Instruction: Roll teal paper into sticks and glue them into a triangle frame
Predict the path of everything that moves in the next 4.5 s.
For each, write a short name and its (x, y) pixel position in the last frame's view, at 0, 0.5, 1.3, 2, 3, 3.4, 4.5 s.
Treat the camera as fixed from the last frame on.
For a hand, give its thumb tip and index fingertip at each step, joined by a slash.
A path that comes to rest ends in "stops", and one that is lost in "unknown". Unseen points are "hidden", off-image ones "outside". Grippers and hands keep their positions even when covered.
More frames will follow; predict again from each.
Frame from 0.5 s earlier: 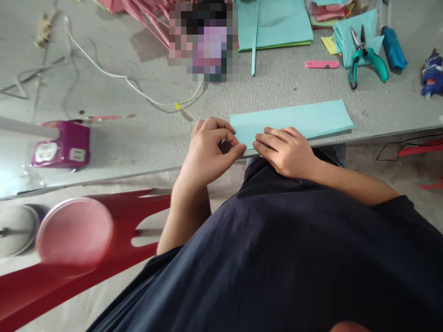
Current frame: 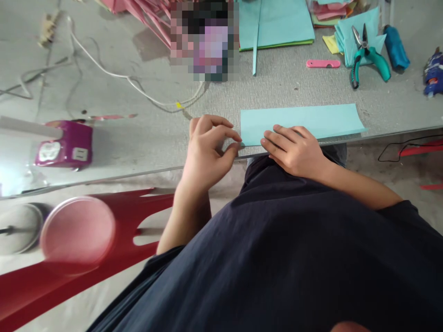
left hand: (233, 144)/(239, 144) (265, 164)/(266, 143) (281, 141)/(280, 143) (281, 139)/(281, 135) (288, 137)/(289, 132) (284, 139)/(285, 133) (253, 143)/(259, 126)
right hand: (269, 151)/(257, 143) (274, 150)/(262, 142) (294, 143)/(290, 139) (300, 136)/(303, 137) (299, 136)/(301, 133) (290, 138)/(299, 130) (323, 133)/(328, 130)

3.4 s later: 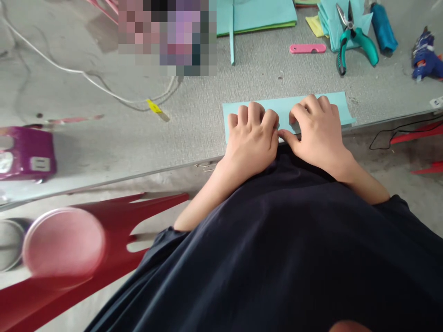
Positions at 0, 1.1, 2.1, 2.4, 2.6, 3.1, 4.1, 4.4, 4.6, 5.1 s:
teal paper strip: (286, 116) (284, 117) (281, 117) (275, 123) (274, 122) stops
left hand: (272, 133)/(274, 126) (239, 139)/(244, 119) (258, 150)/(264, 145) (254, 144)/(256, 151) (250, 141)/(253, 146) (251, 141)/(251, 143) (263, 156)/(267, 139) stops
right hand: (279, 131)/(288, 122) (313, 125)/(318, 121) (326, 131)/(313, 132) (307, 135)/(306, 140) (305, 131)/(305, 137) (293, 133)/(280, 135) (282, 145)/(272, 135) (291, 143)/(282, 134) (299, 140)/(289, 131) (313, 134)/(309, 131)

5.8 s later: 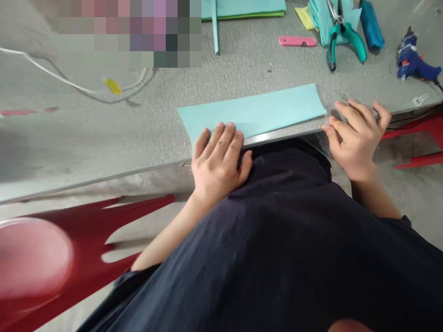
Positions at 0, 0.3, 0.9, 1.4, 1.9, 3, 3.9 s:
teal paper strip: (254, 115) (255, 115) (258, 123) stops
left hand: (247, 156)/(246, 133) (247, 157)/(242, 132) (221, 150)/(225, 149) (212, 141)/(208, 147) (226, 160)/(227, 142) (243, 163)/(231, 137) (239, 164)/(229, 138)
right hand: (323, 126)/(321, 127) (301, 133)/(300, 119) (284, 136)/(285, 137) (293, 131)/(296, 134) (295, 127)/(293, 136) (269, 126)/(272, 131) (313, 113)/(316, 123)

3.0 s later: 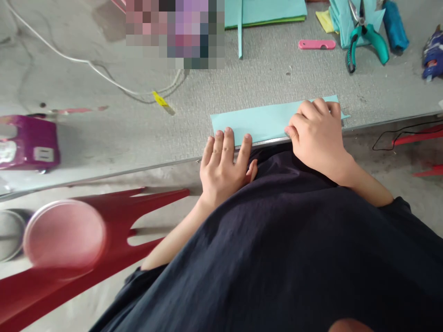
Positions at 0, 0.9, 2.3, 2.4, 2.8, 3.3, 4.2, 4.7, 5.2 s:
left hand: (256, 161)/(248, 136) (254, 162)/(246, 137) (283, 152)/(291, 130) (283, 153)/(292, 129) (284, 153)/(295, 129) (274, 145)/(281, 133) (261, 129)/(258, 131) (262, 129)/(253, 119) (248, 129)/(253, 120)
right hand: (285, 127)/(287, 131) (328, 114)/(330, 125) (294, 137)/(288, 131) (292, 140)/(288, 128) (301, 143)/(300, 123) (324, 137)/(322, 128) (307, 132)/(293, 131) (280, 147)/(265, 131) (317, 147)/(316, 123)

